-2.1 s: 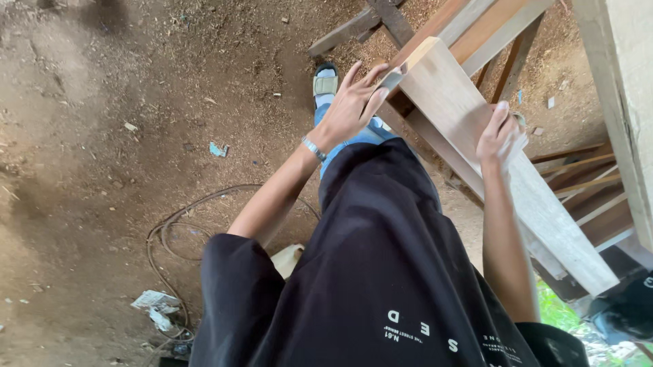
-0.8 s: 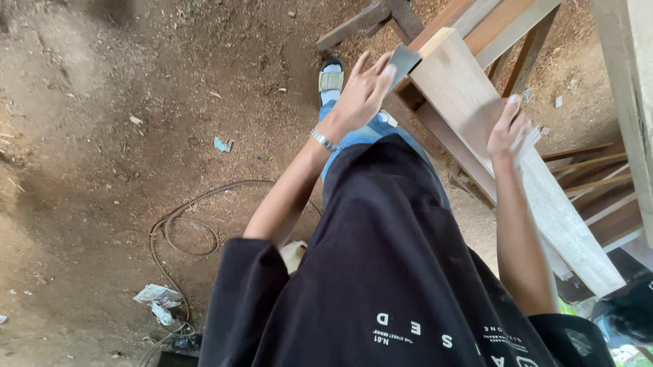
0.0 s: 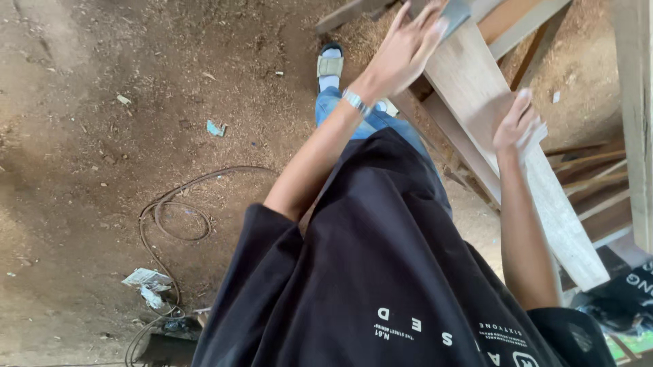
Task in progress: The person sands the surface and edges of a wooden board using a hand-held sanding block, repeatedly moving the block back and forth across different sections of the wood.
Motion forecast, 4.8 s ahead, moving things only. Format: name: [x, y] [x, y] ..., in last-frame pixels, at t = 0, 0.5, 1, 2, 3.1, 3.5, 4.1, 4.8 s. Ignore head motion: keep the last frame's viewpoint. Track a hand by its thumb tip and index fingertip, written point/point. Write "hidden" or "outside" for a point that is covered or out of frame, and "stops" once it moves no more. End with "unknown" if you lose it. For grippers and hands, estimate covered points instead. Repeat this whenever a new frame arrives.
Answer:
dark gray sanding block: [453, 15] [438, 36] [413, 54] [416, 52] [442, 31] [425, 32] [407, 44] [417, 39]
left hand: [435, 31]/[437, 33] [423, 51]/[419, 62] [406, 64]/[399, 77] [414, 63]/[420, 44] [435, 49]/[437, 23] [409, 45]/[390, 73] [396, 59]/[399, 57] [408, 47]/[412, 37]
right hand: [524, 95]/[518, 94] [522, 99]/[514, 100] [519, 99]/[502, 104] [515, 98]/[500, 110] [513, 101]/[502, 112] [514, 98]/[497, 119] [515, 100]/[506, 109] [511, 98]/[504, 103]

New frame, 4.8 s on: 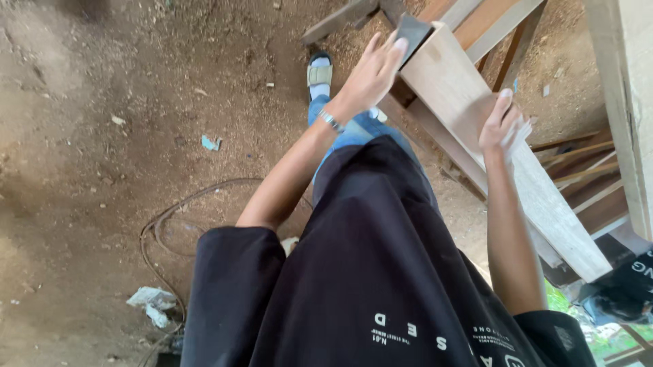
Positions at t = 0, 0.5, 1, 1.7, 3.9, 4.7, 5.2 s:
dark gray sanding block: [411, 36] [423, 27] [383, 22] [329, 17] [482, 146] [504, 179] [499, 169]
left hand: [402, 44]/[407, 32] [415, 40]/[419, 38] [428, 34]/[418, 33] [326, 23]/[330, 54] [475, 161]/[474, 141] [483, 152]/[504, 131] [466, 167]/[516, 147]
right hand: [508, 93]/[501, 97] [507, 91]/[496, 100] [503, 87]/[499, 91] [497, 89]/[483, 92] [511, 172]/[511, 164] [499, 172]/[514, 166] [485, 169]/[507, 161]

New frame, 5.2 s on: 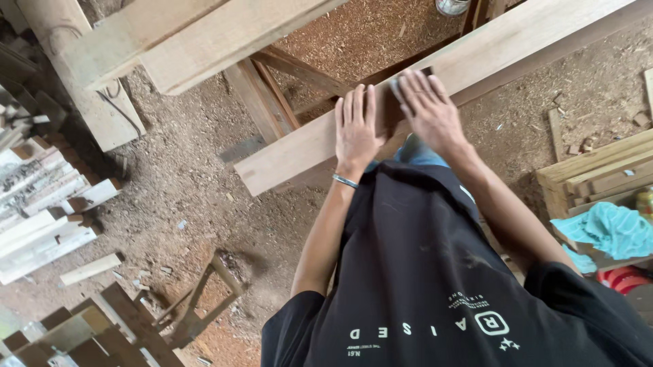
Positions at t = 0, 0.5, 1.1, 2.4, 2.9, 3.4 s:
dark gray sanding block: [412, 86] [424, 51] [464, 55] [558, 46] [633, 2] hidden
left hand: [389, 132]/[368, 87] [384, 125]/[377, 83] [395, 116]/[396, 80] [384, 130]/[362, 102] [378, 124]/[362, 108] [377, 120]/[364, 108]
right hand: [404, 105]/[402, 77] [414, 73]/[413, 47] [450, 73]/[454, 43] [538, 69]/[554, 37] [627, 15]/outside unknown

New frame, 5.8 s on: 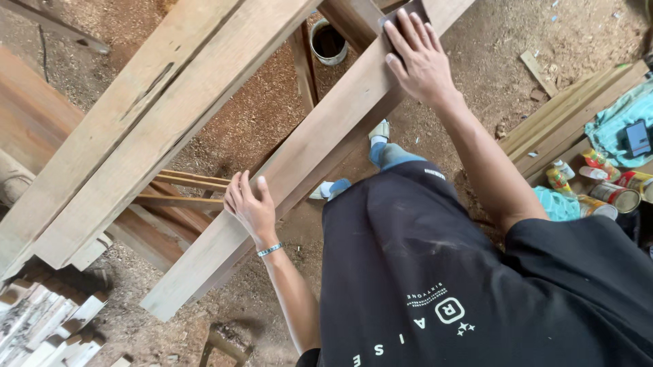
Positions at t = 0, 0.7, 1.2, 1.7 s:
dark gray sanding block: [406, 22] [449, 14] [464, 11] outside
left hand: [262, 178]/[250, 173] [263, 183]/[259, 179] [264, 180]/[262, 178] [312, 178]/[264, 170]
right hand: [390, 54]/[392, 20] [441, 35]/[443, 10] [470, 5]/[466, 25] outside

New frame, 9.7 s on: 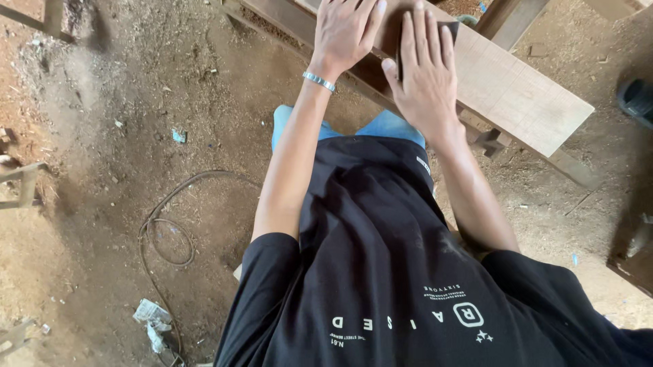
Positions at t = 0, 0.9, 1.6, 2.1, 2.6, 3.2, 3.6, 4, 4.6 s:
dark gray sanding block: [428, 47] [438, 19] [484, 48] [525, 101] [533, 124] [543, 132] [458, 93] [424, 20] [437, 46]
right hand: [386, 59]/[413, 15] [397, 40]/[426, 1] [448, 49]/[483, 17] [498, 93]/[532, 77] [524, 113]/[544, 100] [572, 132]/[546, 116] [497, 81]/[481, 77] [538, 69]/[533, 58] [526, 45]/[520, 36]

